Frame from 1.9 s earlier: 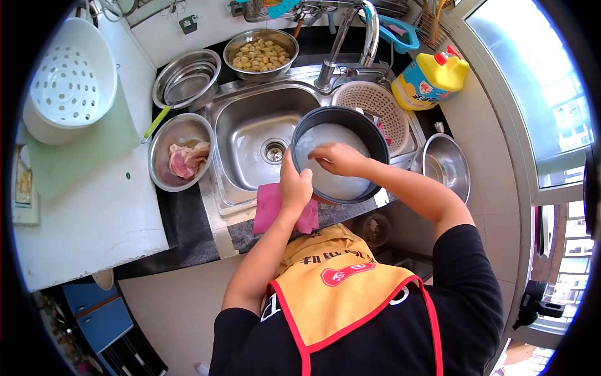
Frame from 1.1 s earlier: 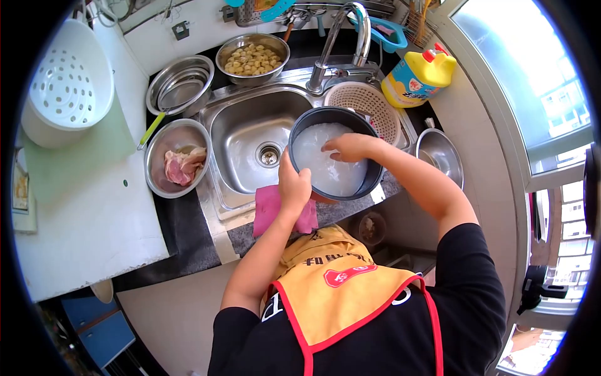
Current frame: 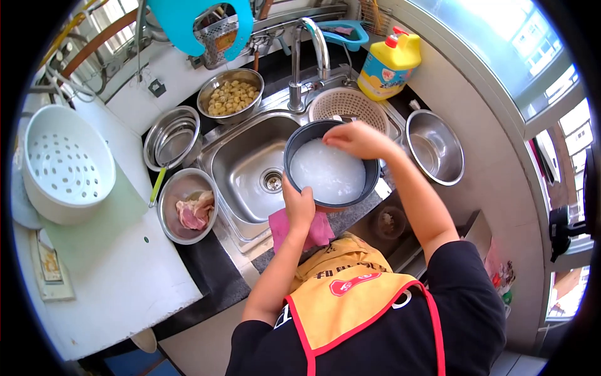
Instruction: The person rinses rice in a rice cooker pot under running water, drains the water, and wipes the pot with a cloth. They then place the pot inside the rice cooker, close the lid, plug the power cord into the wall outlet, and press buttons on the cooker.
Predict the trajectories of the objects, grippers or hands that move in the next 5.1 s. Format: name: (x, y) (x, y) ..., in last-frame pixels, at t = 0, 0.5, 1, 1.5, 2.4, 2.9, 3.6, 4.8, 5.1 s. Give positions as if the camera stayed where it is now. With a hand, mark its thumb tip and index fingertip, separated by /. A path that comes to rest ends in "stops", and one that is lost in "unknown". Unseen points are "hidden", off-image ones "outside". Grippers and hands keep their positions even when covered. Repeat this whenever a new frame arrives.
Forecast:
rice cooker inner pot: (332, 164) (334, 164) (379, 140) (425, 124) (430, 120) (429, 119) (415, 122) (431, 119) (431, 119)
left hand: (305, 188)/(288, 169) (307, 193)/(292, 168) (349, 153)/(338, 116) (409, 115)/(404, 89) (421, 105)/(417, 84) (422, 104)/(418, 83) unknown
right hand: (332, 144)/(329, 141) (369, 158)/(376, 158) (410, 155)/(411, 163) (444, 150)/(442, 160) (444, 148)/(441, 155) (442, 148)/(439, 156) (440, 150)/(437, 156) stops

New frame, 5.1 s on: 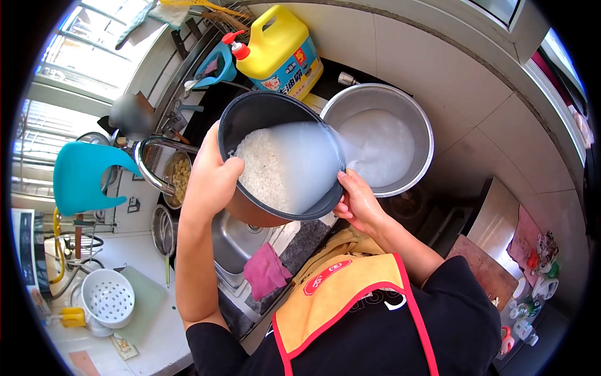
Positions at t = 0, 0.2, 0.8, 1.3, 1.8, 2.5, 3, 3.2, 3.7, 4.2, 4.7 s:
rice cooker inner pot: (281, 159) (281, 159) (280, 156) (279, 152) (280, 149) (281, 148) (269, 161) (243, 191) (237, 232) (245, 226) (243, 227)
chrome faucet handle: hidden hidden hidden hidden hidden hidden hidden hidden hidden (214, 145) (223, 137)
left hand: (236, 160)/(235, 119) (236, 159)/(238, 117) (238, 150)/(242, 110) (240, 142)/(246, 105) (243, 136)/(247, 101) (250, 130)/(251, 97) (230, 159)/(229, 127) (210, 226)/(197, 190) (239, 265)/(222, 252) (248, 264)/(229, 254) (249, 265)/(229, 255)
right hand: (340, 174)/(336, 180) (340, 175)/(335, 181) (337, 176)/(333, 181) (335, 174)/(331, 179) (334, 173)/(329, 176) (334, 175)/(330, 180) (328, 176)/(328, 182) (307, 179)/(311, 186) (259, 202)/(267, 202) (222, 150)/(218, 140) (208, 125)/(217, 129)

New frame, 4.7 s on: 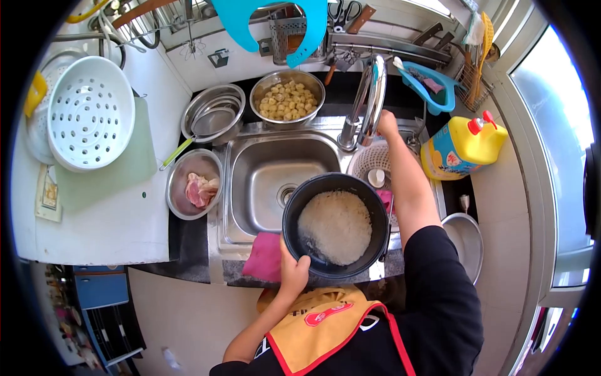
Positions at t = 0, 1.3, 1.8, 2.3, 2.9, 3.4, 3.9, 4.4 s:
chrome faucet handle: (372, 129) (356, 136) stops
right hand: (376, 107)/(373, 116) (330, 244)/(333, 230) (333, 253)/(329, 240) (351, 222)/(349, 216) (334, 239)/(326, 222) (307, 249)/(300, 240) (315, 233)/(315, 219) (354, 257)/(349, 256)

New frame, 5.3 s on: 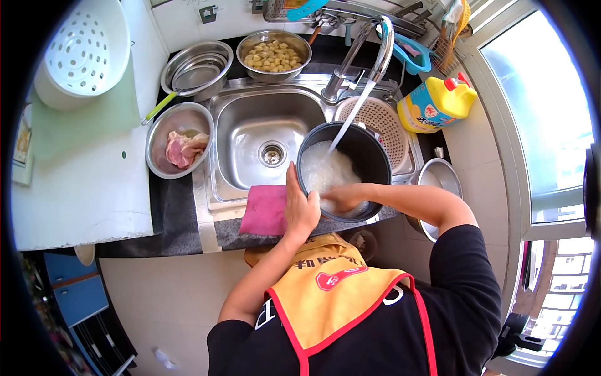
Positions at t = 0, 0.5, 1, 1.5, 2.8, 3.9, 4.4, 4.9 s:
right hand: (335, 214)/(322, 201) (318, 182)/(311, 167) (323, 209)/(310, 201) (336, 186)/(329, 171) (311, 199)/(297, 188) (323, 183)/(314, 169) (308, 196)/(299, 189) (344, 192)/(339, 178)

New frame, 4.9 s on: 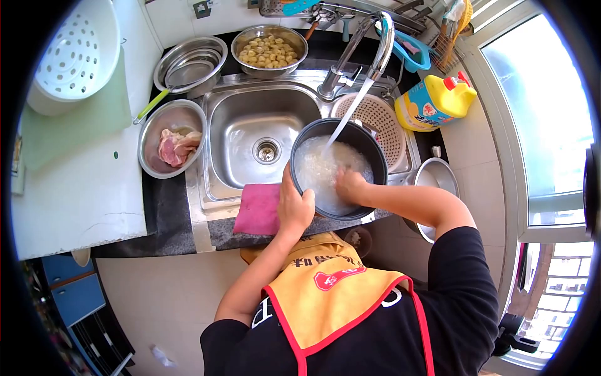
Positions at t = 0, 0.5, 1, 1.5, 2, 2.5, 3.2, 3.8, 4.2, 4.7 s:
rice cooker inner pot: (338, 169) (339, 169) (339, 169) (340, 169) (341, 169) (338, 170) (371, 172) (434, 186) (443, 187) (450, 188)
right hand: (339, 191)/(335, 177) (311, 186)/(301, 174) (335, 197)/(328, 191) (321, 180)/(313, 173) (361, 83)/(360, 75) (377, 116)/(376, 107) (410, 188)/(403, 198) (449, 215)/(442, 221) (449, 216)/(444, 223) unknown

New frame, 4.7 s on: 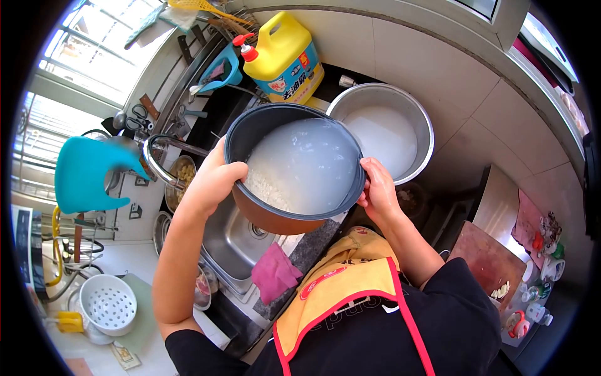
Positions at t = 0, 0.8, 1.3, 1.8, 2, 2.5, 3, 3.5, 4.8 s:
rice cooker inner pot: (295, 168) (301, 159) (303, 150) (305, 144) (305, 142) (303, 135) (301, 130) (302, 125) (298, 123)
left hand: (242, 172)/(251, 137) (254, 155)/(263, 124) (256, 144)/(263, 117) (261, 133)/(266, 111) (263, 130)/(267, 109) (267, 117)/(276, 97) (275, 108)/(284, 89) (279, 102)/(287, 86) (281, 94)/(284, 81)

